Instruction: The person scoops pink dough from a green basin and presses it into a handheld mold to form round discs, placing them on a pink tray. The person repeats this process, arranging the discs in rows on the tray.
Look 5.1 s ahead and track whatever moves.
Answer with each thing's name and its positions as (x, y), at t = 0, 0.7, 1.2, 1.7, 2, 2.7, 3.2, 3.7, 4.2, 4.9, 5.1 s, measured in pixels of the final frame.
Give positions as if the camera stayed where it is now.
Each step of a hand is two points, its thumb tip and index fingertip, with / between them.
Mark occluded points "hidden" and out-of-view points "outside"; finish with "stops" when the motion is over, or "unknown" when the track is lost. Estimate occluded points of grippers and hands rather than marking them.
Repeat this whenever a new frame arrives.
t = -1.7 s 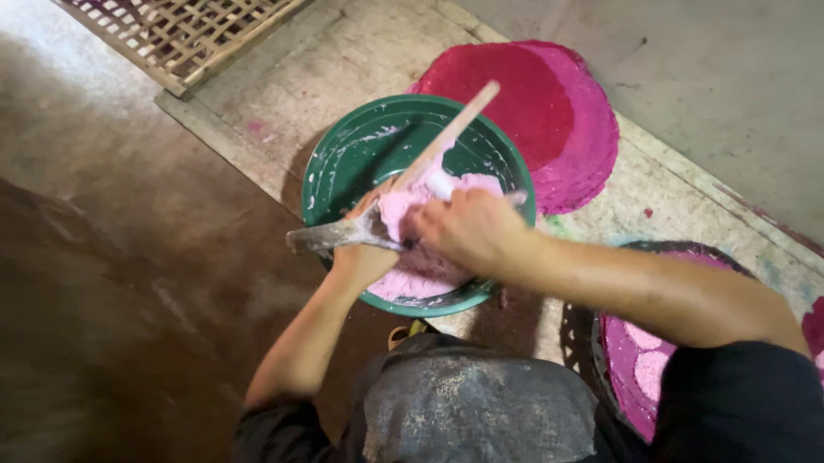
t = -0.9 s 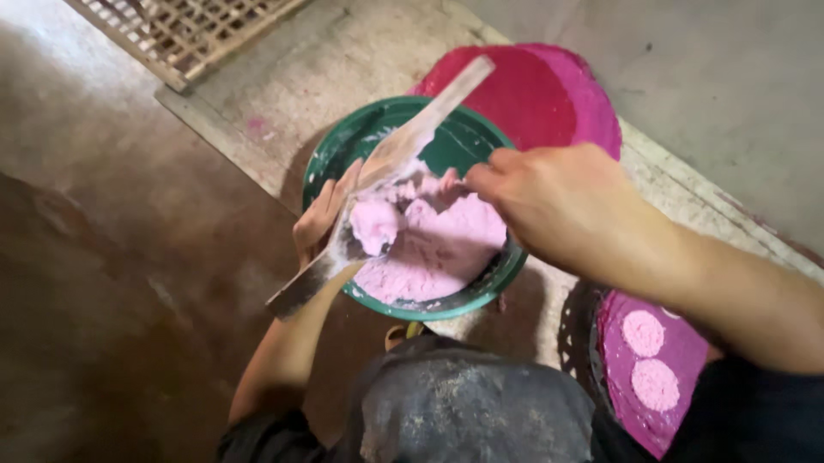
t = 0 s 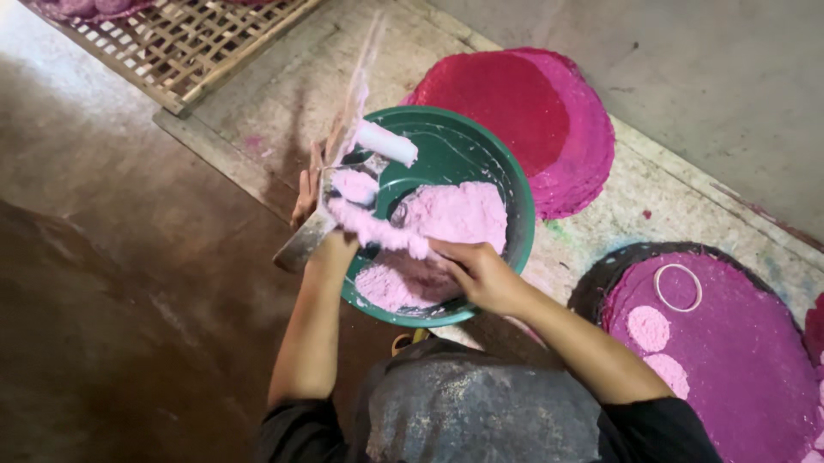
wooden dough press with brass nozzle: (339, 180) (330, 161) (545, 278) (639, 440) (730, 418) outside outside outside (772, 371) (721, 332) (728, 321)
wooden spatula: (393, 238) (388, 218) (410, 261) stops
white plastic ring: (677, 287) (677, 287) (677, 287) (677, 287) (677, 287) (677, 287) (647, 330) (669, 341) (685, 336) stops
round black tray with pink mat: (702, 347) (702, 347) (702, 347) (702, 347) (702, 347) (754, 379) (738, 347) stops
left hand: (358, 178)/(338, 143) (357, 190)/(337, 165) (510, 329)/(525, 310) (584, 462)/(604, 435) (667, 444)/(702, 417) (612, 304)/(612, 276) (616, 354)/(663, 297) (644, 367)/(683, 305) (721, 265)/(745, 257) (649, 239)/(661, 241) (664, 227)/(678, 231)
right hand: (443, 263)/(426, 238) (443, 249)/(428, 230) (627, 259)/(575, 190) outside outside/(823, 442) outside outside outside (817, 415)/(744, 435) (771, 362)/(745, 416) (770, 357)/(753, 396)

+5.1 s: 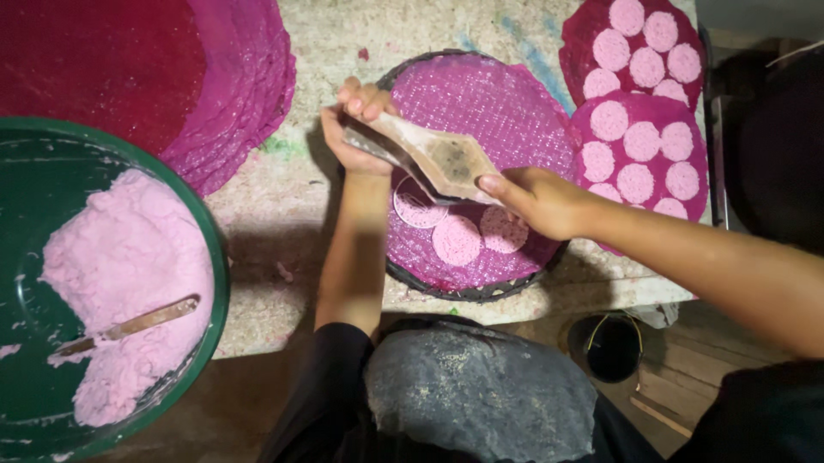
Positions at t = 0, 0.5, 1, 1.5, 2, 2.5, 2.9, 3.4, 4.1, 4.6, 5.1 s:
wooden dough press with brass nozzle: (442, 165) (432, 174) (441, 163) (491, 153) (596, 150) (474, 139) (421, 110) (431, 101) (431, 95) (440, 87) (493, 72)
white plastic ring: (418, 203) (418, 203) (418, 203) (418, 203) (418, 148) (419, 143) stops
left hand: (327, 105)/(342, 100) (325, 118)/(334, 112) (332, 100)/(344, 96) (407, 208)/(399, 138) (418, 185)/(402, 102) (377, 83)/(408, 52) (274, 48)/(323, 63) (306, 41)/(346, 60) (306, 33)/(346, 48) (321, 18)/(375, 22) (398, 139)/(380, 107)
right hand: (485, 179)/(506, 209) (475, 188)/(479, 231) (482, 176)/(491, 212) (555, 211)/(508, 210) (629, 213)/(565, 189) (534, 159)/(506, 201) (470, 105)/(485, 154) (479, 103)/(488, 124) (476, 99)/(485, 130) (483, 89)/(495, 126) (536, 101)/(514, 135)

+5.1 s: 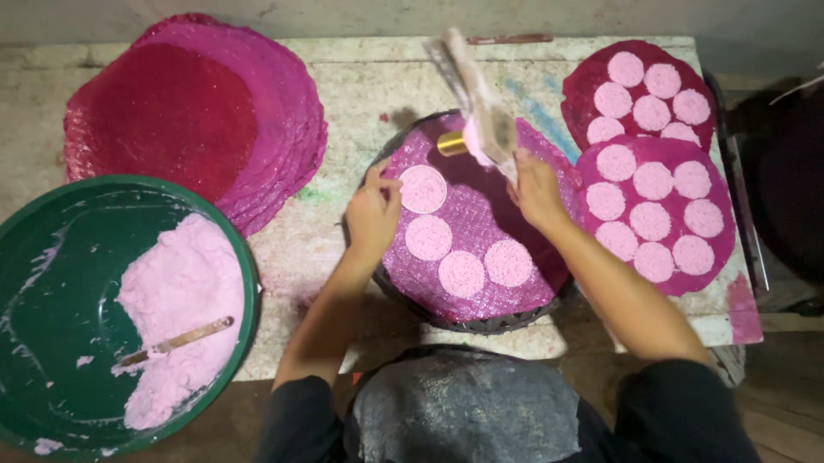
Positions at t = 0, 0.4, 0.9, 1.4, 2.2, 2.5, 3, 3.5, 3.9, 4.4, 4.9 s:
wooden dough press with brass nozzle: (482, 126) (543, 162) (604, 174) outside (39, 400) (20, 350) outside outside outside outside (28, 362)
wooden spatula: (175, 342) (175, 342) (175, 342) (175, 342) (175, 342) (150, 350) (84, 272) (52, 263) (120, 253) (169, 270) (154, 304)
white plastic ring: (422, 189) (423, 190) (464, 146) stops
left hand: (399, 186)/(385, 160) (442, 212)/(404, 154) (522, 204)/(518, 99) (378, 446)/(401, 415) (58, 449)/(95, 398) (41, 382)/(67, 351) outside/(24, 407) outside/(11, 415) outside outside (76, 351)/(1, 331)
right hand: (521, 149)/(507, 179) (573, 201)/(538, 219) (607, 232)/(573, 235) (430, 451)/(419, 374) (29, 317)/outside (183, 354)/(181, 322) (111, 287)/(91, 275) (76, 250)/(14, 250) (148, 271)/(95, 261) (158, 291)/(135, 285) (109, 344)/(54, 338)

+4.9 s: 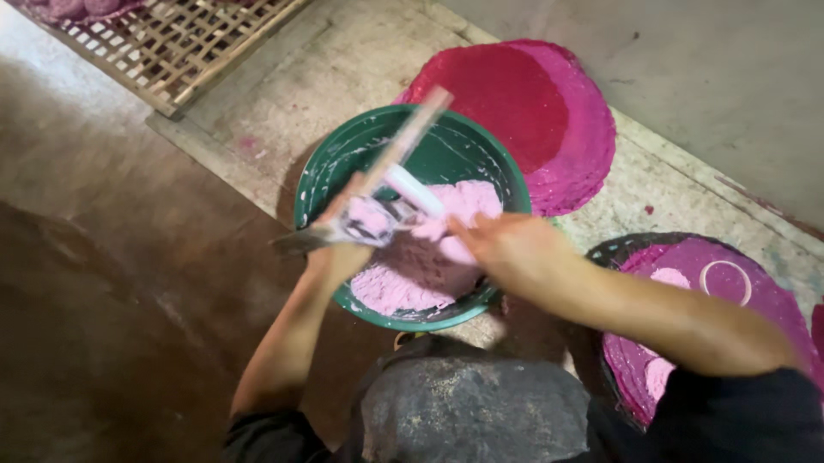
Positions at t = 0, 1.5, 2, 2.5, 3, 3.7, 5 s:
wooden dough press with brass nozzle: (367, 212) (367, 201) (240, 201) (605, 361) (698, 440) outside (726, 344)
wooden spatula: (431, 229) (438, 213) (403, 241) (371, 258) stops
round black tray with pink mat: (708, 334) (708, 334) (708, 334) (708, 334) (708, 334) (679, 342) (706, 325)
left hand: (392, 228)/(376, 181) (377, 197)/(328, 148) (257, 203)/(262, 193) (550, 379)/(567, 353) outside/(703, 448) (670, 248)/(677, 239) (669, 280)/(659, 259)
right hand: (479, 251)/(450, 220) (477, 229)/(460, 214) (449, 274)/(434, 248) (797, 341)/(816, 266) outside/(774, 458) outside/(823, 453) (782, 420)/(711, 413)

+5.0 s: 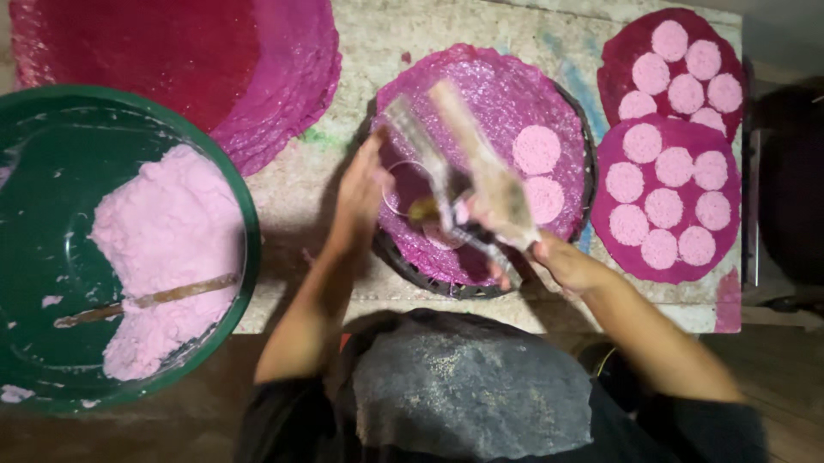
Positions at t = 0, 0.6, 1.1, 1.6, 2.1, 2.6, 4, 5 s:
wooden dough press with brass nozzle: (474, 195) (412, 158) (425, 151) (408, 162) (418, 150) (437, 147) (365, 437) outside
left hand: (396, 164)/(389, 139) (267, 93)/(302, 106) (308, 89)/(333, 102) (292, 98)/(320, 115) (300, 83)/(331, 95) (390, 174)/(388, 123) (329, 430)/(344, 400) (30, 330)/(28, 314)
right hand: (528, 244)/(490, 263) (460, 166)/(464, 214) (469, 162)/(480, 186) (454, 172)/(463, 214) (465, 159)/(473, 192) (506, 187)/(475, 188) outside/(419, 414) (142, 324)/(118, 313)

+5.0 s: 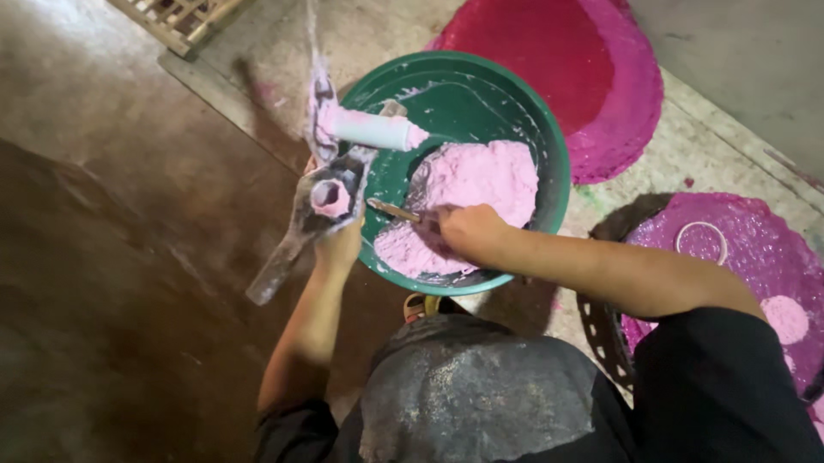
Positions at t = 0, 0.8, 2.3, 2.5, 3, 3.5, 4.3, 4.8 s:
wooden dough press with brass nozzle: (331, 183) (338, 192) (419, 209) (400, 207) (396, 190) (374, 176) (369, 141) (590, 270)
wooden spatula: (406, 213) (431, 201) hidden (479, 232) (477, 219) (481, 201) (427, 214) (458, 233)
left hand: (359, 194)/(358, 183) (370, 200)/(365, 184) (451, 226)/(443, 175) (420, 219)/(412, 175) (428, 199)/(409, 151) (402, 188)/(369, 130) (384, 141)/(329, 101) (538, 319)/(554, 302)
right hand: (434, 243)/(421, 224) (477, 217)/(469, 199) (493, 233)/(483, 209) (551, 258)/(544, 242) (568, 249)/(552, 229) (549, 244)/(533, 210) (475, 241)/(455, 215) (740, 238)/(661, 159)

